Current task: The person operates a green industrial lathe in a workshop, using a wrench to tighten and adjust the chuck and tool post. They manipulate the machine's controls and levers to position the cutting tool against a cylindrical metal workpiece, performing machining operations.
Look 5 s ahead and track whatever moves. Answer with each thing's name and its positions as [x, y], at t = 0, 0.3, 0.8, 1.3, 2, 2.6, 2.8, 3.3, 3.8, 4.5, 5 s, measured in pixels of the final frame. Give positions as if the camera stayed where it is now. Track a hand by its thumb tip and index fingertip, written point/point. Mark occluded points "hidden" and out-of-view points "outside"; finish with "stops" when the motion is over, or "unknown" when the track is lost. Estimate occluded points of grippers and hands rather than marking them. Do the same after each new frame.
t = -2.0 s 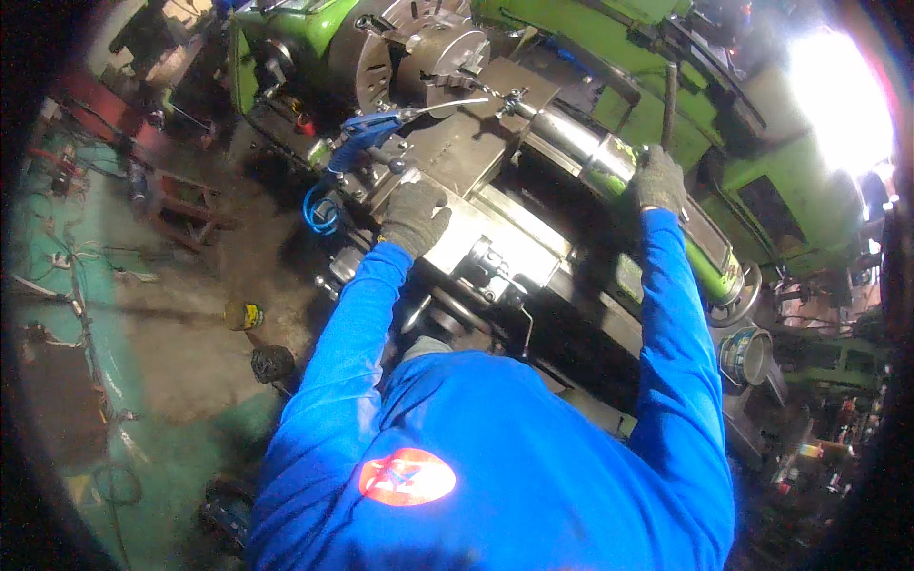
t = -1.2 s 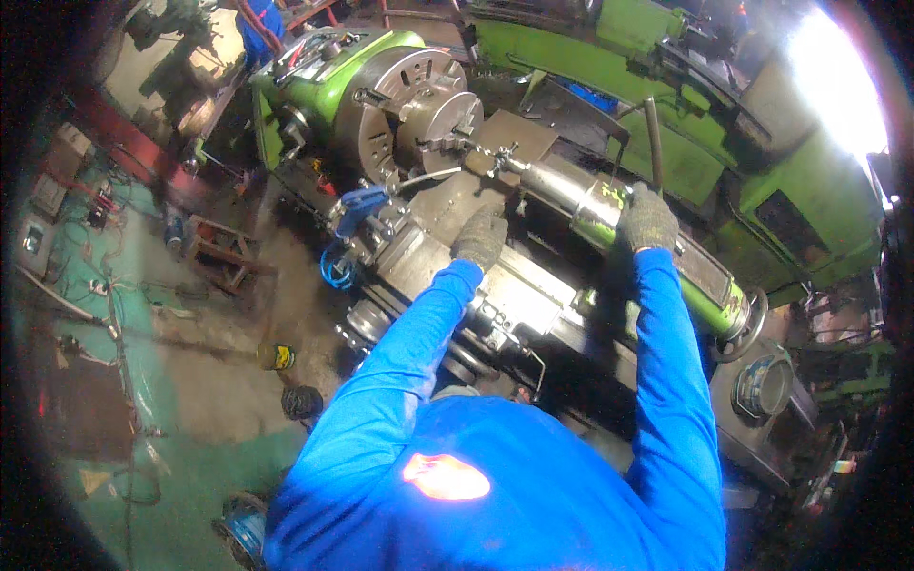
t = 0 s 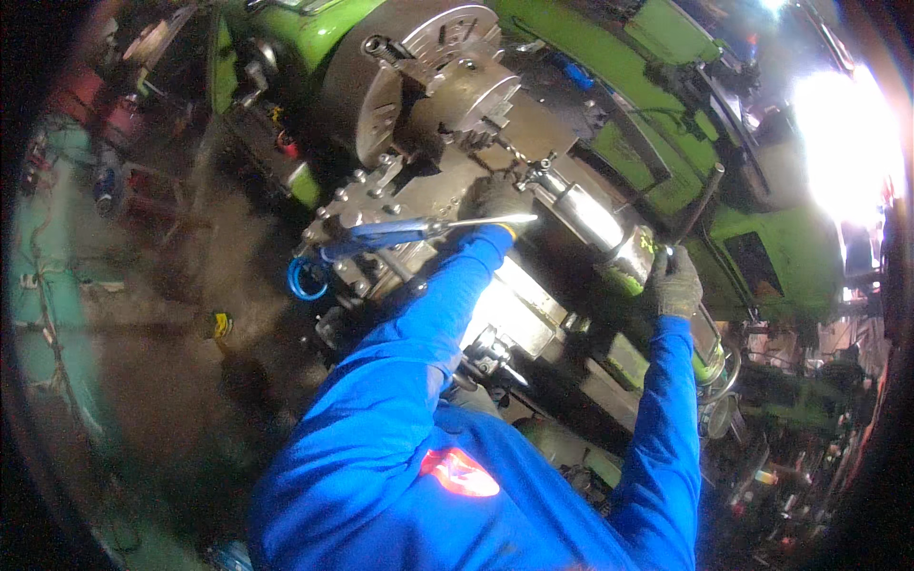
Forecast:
L-shaped steel hex key: [670, 261] [671, 262] [612, 269] [500, 280] [465, 216] [457, 220] [465, 208] [456, 198] [457, 200] [463, 198] [464, 197]
left hand: [531, 197]/[516, 191] [511, 288]/[507, 273] [459, 299]/[453, 274] [459, 291]/[450, 265] [425, 283]/[416, 277] [430, 293]/[417, 281] [429, 287]/[421, 277] [439, 289]/[431, 285] [448, 292]/[441, 288] stops
right hand: [663, 253]/[673, 249] [662, 255]/[675, 245] [612, 273]/[606, 258] [512, 240]/[509, 224] [479, 213]/[474, 201] [473, 201]/[472, 200] [478, 195]/[474, 194] [472, 192]/[472, 187] [477, 189]/[481, 188] [500, 188]/[493, 188] [503, 188]/[493, 186]

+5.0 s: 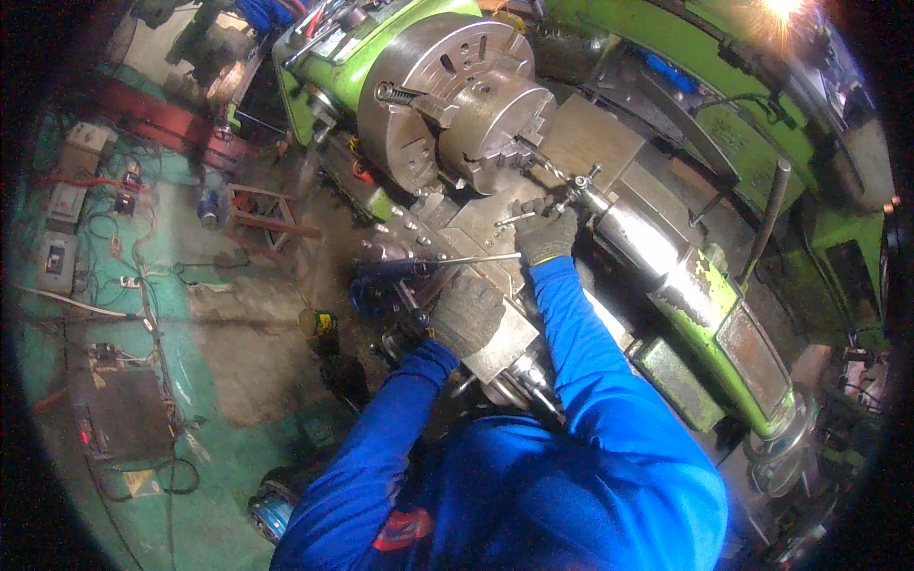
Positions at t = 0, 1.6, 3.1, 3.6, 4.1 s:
L-shaped steel hex key: [524, 216] [527, 221] [532, 224] [540, 244] [546, 251]
right hand: [565, 204]/[552, 203] [565, 204]/[549, 203] [565, 205]/[552, 209] [564, 205]/[554, 216] [568, 208]/[558, 220]

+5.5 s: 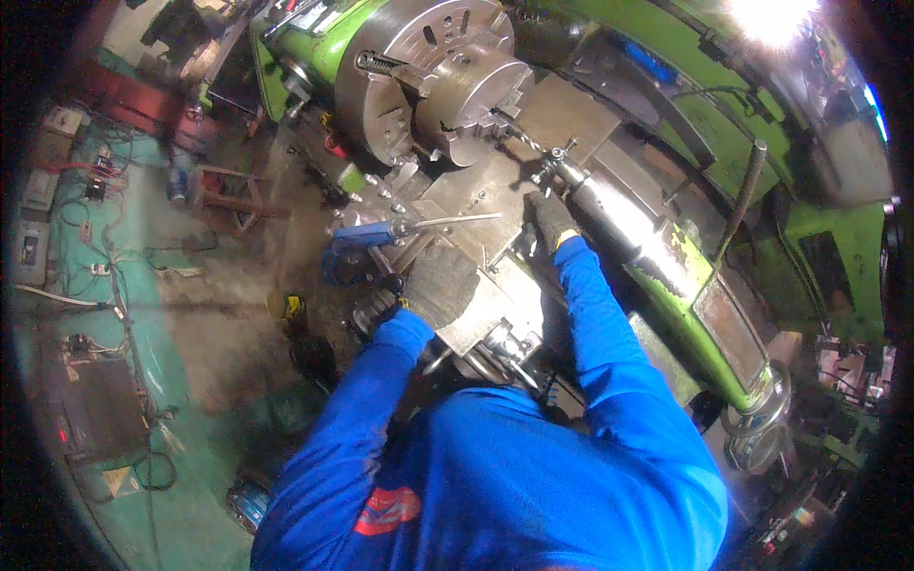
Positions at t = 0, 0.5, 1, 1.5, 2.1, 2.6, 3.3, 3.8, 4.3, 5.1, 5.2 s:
L-shaped steel hex key: [546, 211] [546, 209] [548, 220] [557, 218] [559, 220] [557, 221] [554, 223] [560, 223] [564, 225] [545, 210] [543, 210]
right hand: [532, 200]/[528, 206] [530, 200]/[530, 213] [527, 209]/[532, 212] [535, 199]/[535, 215] [556, 190]/[548, 198] [551, 187]/[545, 190] [557, 183]/[545, 192] [550, 195]/[539, 211] stops

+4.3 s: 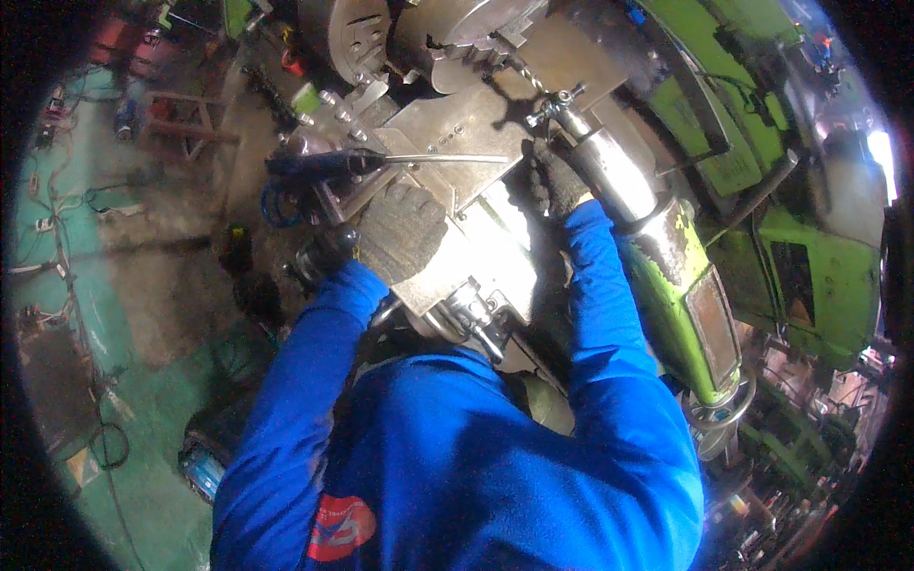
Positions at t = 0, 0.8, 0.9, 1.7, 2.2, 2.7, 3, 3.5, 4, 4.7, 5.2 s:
L-shaped steel hex key: [547, 177] [526, 156] [525, 156] [523, 166] [527, 166] [537, 174] [539, 189] [564, 242] [499, 234] [477, 167] [464, 132]
left hand: [440, 230]/[433, 218] [440, 230]/[430, 221] [440, 231]/[432, 221] [438, 230]/[428, 221] [437, 229]/[424, 223] [438, 225]/[425, 222] [441, 226]/[432, 214] [460, 255]/[459, 226] [460, 263]/[468, 247] [425, 253]/[422, 224] [428, 257]/[423, 225]
right hand: [538, 141]/[530, 157] [539, 141]/[527, 155] [540, 139]/[527, 154] [537, 140]/[517, 152] [533, 143]/[520, 154] [536, 176]/[522, 175] [535, 201]/[527, 196] [563, 251]/[545, 258] [572, 208]/[547, 193] [529, 137]/[514, 134] [526, 132]/[508, 127]

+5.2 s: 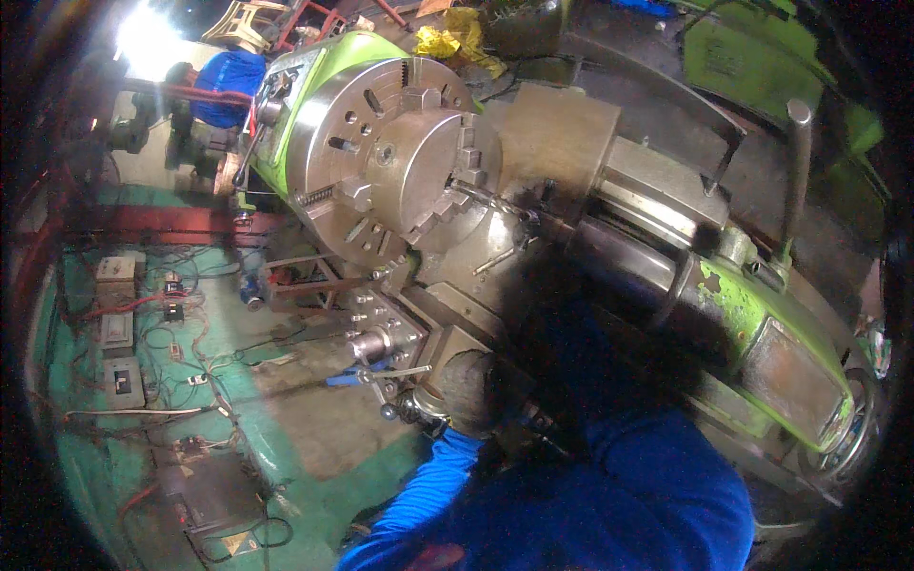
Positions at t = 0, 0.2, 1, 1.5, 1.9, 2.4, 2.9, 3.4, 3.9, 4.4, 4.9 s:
L-shaped steel hex key: [501, 257] [495, 258] [516, 250] [522, 254] [531, 259] [529, 260] [539, 267] [539, 266] [549, 271] [552, 273] [557, 276]
right hand: [556, 228]/[540, 229] [539, 223]/[534, 220] [526, 224]/[542, 210] [555, 219]/[544, 219] [564, 214]/[546, 225] [560, 210]/[543, 220] [567, 214]/[553, 233] [566, 212]/[552, 236] [574, 211]/[547, 228] [570, 213]/[546, 232] [564, 216]/[546, 234]

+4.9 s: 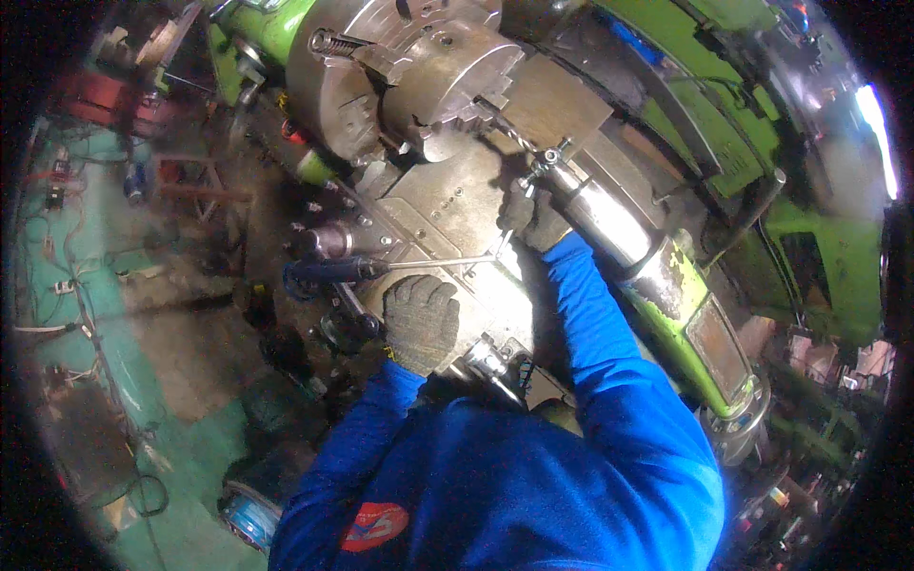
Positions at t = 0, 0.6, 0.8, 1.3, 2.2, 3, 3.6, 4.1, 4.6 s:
L-shaped steel hex key: [511, 226] [512, 224] [517, 222] [555, 251] [570, 233] [547, 205] [592, 217] [645, 234] [698, 206]
left hand: [455, 306]/[451, 291] [455, 306]/[452, 291] [455, 307]/[452, 291] [530, 235]/[526, 225] [538, 175]/[543, 176] [518, 151]/[540, 164] [541, 188]/[521, 157] [545, 162]/[558, 167] [517, 159]/[530, 164]
right hand: [535, 174]/[514, 184] [531, 179]/[516, 184] [537, 187]/[526, 190] [533, 254]/[532, 237] [554, 264]/[561, 253] [535, 236]/[537, 224] [534, 246]/[534, 230] [629, 265]/[634, 244] [691, 233]/[701, 227]

